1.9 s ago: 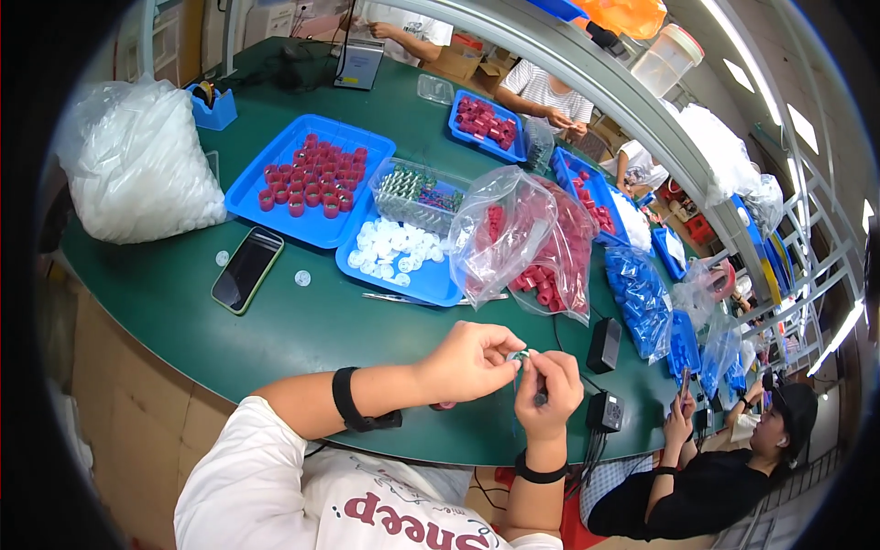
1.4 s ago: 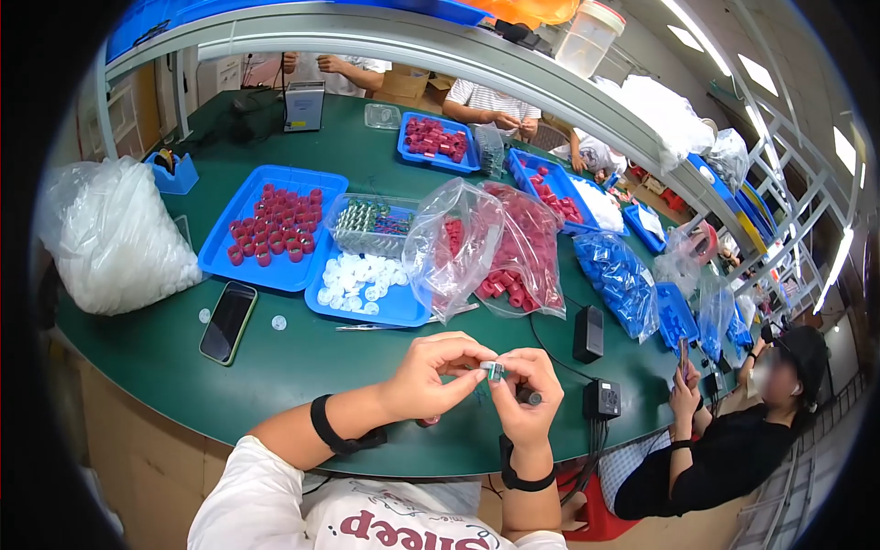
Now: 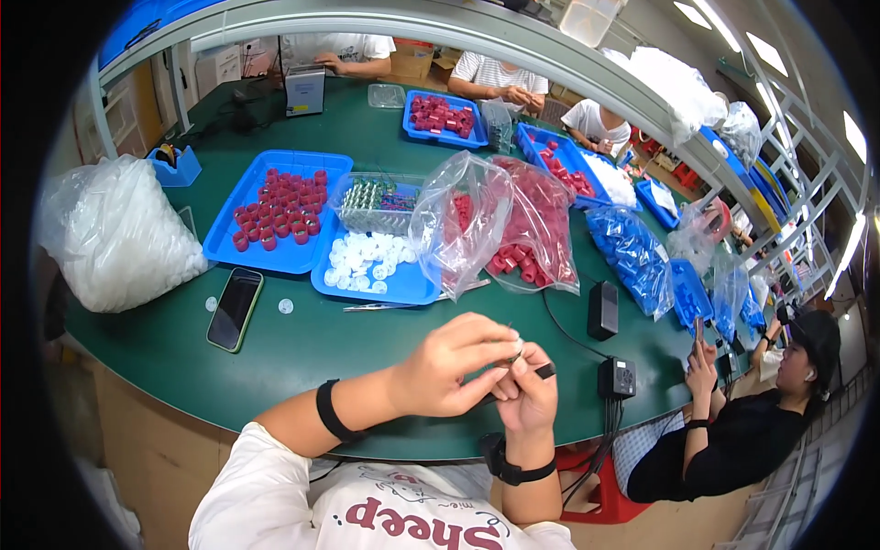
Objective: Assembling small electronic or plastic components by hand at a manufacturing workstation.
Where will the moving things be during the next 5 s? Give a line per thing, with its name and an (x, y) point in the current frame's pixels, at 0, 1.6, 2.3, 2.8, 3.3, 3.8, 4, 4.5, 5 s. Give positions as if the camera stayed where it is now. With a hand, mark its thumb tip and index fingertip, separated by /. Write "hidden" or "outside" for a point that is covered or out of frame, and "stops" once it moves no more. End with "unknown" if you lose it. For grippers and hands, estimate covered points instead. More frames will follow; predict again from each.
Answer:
black rod tool: (536, 375) (533, 386) (528, 383) (531, 386) (551, 372) (545, 372) (548, 375) (562, 398) (552, 394)
small wired circuit board: (517, 355) (535, 351) (520, 349) (517, 356) hidden hidden hidden hidden hidden
red plastic cap: hidden (440, 361) (487, 327) (502, 345) (510, 371) (520, 374) (517, 379) (534, 410) (526, 402)
left hand: (499, 370)/(520, 346) (429, 365)/(448, 352) (483, 323)/(494, 303) (492, 359)/(508, 325) (508, 386)/(525, 350) (515, 384)/(527, 360) (514, 390)/(529, 364) (524, 428)/(546, 400) (518, 408)/(544, 382)
right hand: (520, 363)/(514, 359) (544, 355)/(538, 351) (527, 356)/(522, 355) (523, 360)/(517, 358) (528, 371)/(515, 366) (540, 368)/(523, 370) (539, 372)/(523, 377) (556, 399)/(535, 402) (546, 395)/(520, 390)

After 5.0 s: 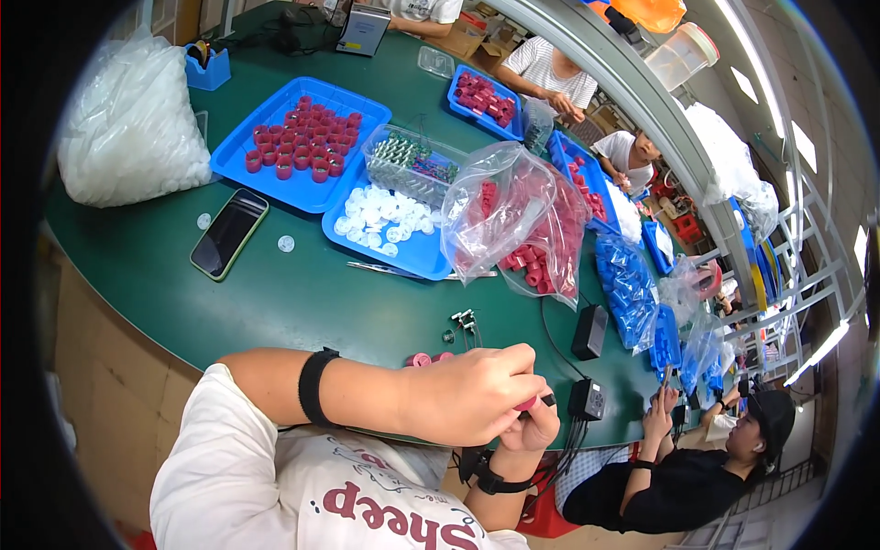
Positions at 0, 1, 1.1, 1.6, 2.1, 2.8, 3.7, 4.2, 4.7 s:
black rod tool: (547, 400) (507, 404) (528, 407) (548, 401) (550, 397) (553, 393) (511, 326) (444, 324) hidden
red plastic cap: (525, 403) (498, 375) (504, 377) (526, 401) (535, 411) (525, 392) (424, 325) (425, 326) hidden
left hand: (521, 408)/(553, 388) (493, 388)/(516, 362) (500, 393)/(523, 366) (517, 411)/(544, 387) (519, 419)/(529, 406) (518, 397)/(530, 385) (418, 341)/(431, 324) (425, 338)/(430, 317) (490, 332)/(494, 310)
right hand: (542, 400)/(518, 389) (508, 385)/(496, 375) (515, 388)/(502, 380) (539, 398)/(516, 392) (541, 396)/(530, 395) (545, 385)/(534, 388) (557, 299)/(529, 330) (461, 293)/(454, 328) unknown

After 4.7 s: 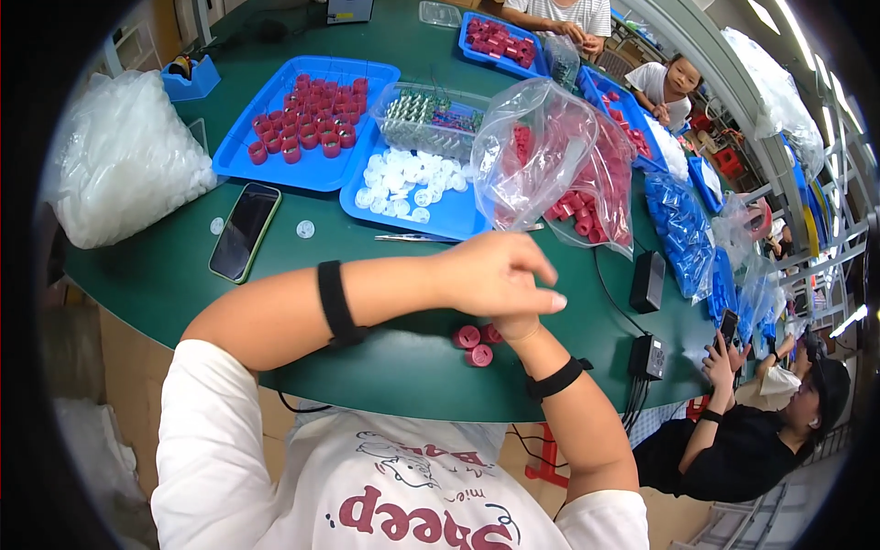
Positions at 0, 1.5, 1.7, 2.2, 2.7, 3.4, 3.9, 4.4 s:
black rod tool: hidden (488, 291) (479, 289) (486, 295) (510, 284) (515, 364) (553, 351) (585, 339)
red plastic cap: hidden (471, 297) (471, 298) (472, 298) (477, 277) (572, 296) (504, 298) hidden
left hand: (541, 300)/(545, 273) (472, 315)/(475, 290) (478, 312)/(472, 293) (475, 314)/(473, 295) (476, 296)/(478, 276) (572, 317)/(585, 285) (486, 310)/(484, 286) (311, 165)/(306, 159)

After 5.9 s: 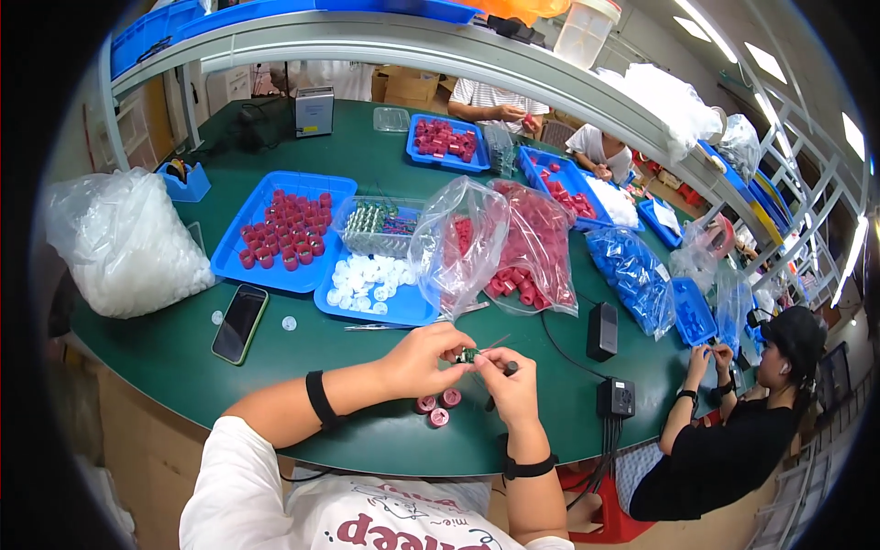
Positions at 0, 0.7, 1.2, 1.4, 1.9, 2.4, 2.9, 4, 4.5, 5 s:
black rod tool: (502, 382) (516, 388) (518, 388) (518, 391) (537, 382) (544, 386) (546, 396) (521, 417) (505, 412) (519, 402)
small wired circuit board: (467, 356) (461, 362) (476, 373) (473, 372) (491, 364) (500, 362) (505, 369) (478, 397) (469, 370) (532, 381)
white plastic disc: hidden hidden hidden hidden (462, 339) (490, 363) (498, 372) (473, 397) (464, 373) (529, 377)
left hand: (461, 368)/(468, 346) (452, 367)/(466, 340) (389, 295)/(385, 285) (377, 295)/(372, 282) (448, 335)/(470, 324) (483, 360)/(496, 357) (492, 371)/(504, 368) (465, 394)/(477, 385) (466, 377)/(461, 373) (416, 413)/(435, 404)
right hand: (478, 357)/(476, 358) (485, 374)/(481, 360) (485, 375)/(487, 370) (484, 372)/(486, 367) (499, 365)/(501, 360) (510, 364)/(515, 358) (517, 370)/(524, 366) (487, 401)/(494, 387) (483, 380)/(485, 368) (535, 377)/(532, 369)

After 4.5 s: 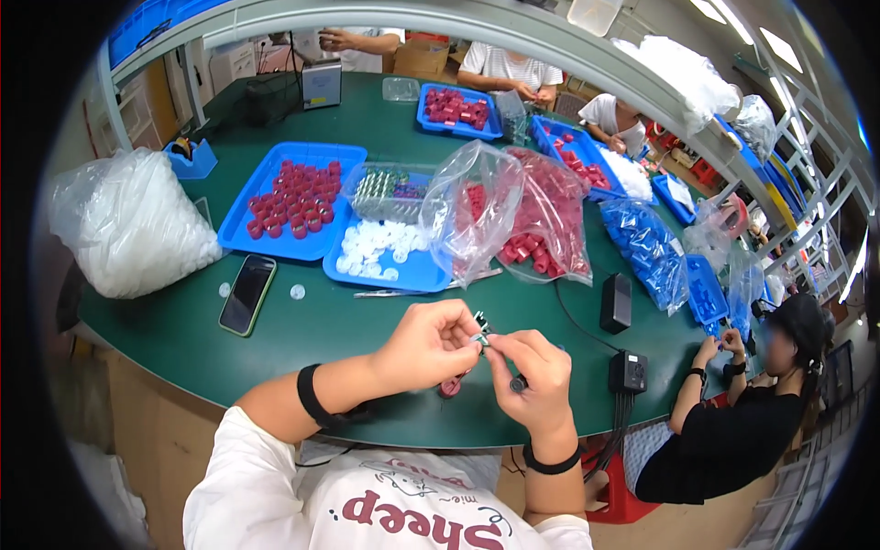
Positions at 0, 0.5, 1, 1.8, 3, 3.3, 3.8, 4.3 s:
black rod tool: (518, 384) (533, 374) (557, 382) (533, 379) (512, 389) (511, 387) (551, 370) (560, 385)
small wired circuit board: (483, 340) (547, 352) (523, 351) (508, 350) (515, 353) hidden hidden hidden
white plastic disc: (477, 342) (543, 348) (512, 352) hidden hidden hidden hidden hidden
red plastic cap: (435, 375) (435, 377) (468, 322) (489, 341) (492, 351) (503, 358) (529, 381) (532, 394)
left hand: (479, 347)/(474, 343) (427, 385)/(446, 375) (460, 311)/(476, 312) (483, 360)/(498, 328) (489, 369)/(510, 335) (501, 376)/(517, 337) (523, 394)/(533, 368) (528, 411)/(540, 377)
right hand: (497, 350)/(499, 337) (550, 348)/(547, 340) (529, 355)/(539, 347) (509, 361)/(516, 353) (526, 351)/(519, 358) (529, 359)/(517, 363) (538, 375)/(530, 364) (540, 388)/(529, 384)

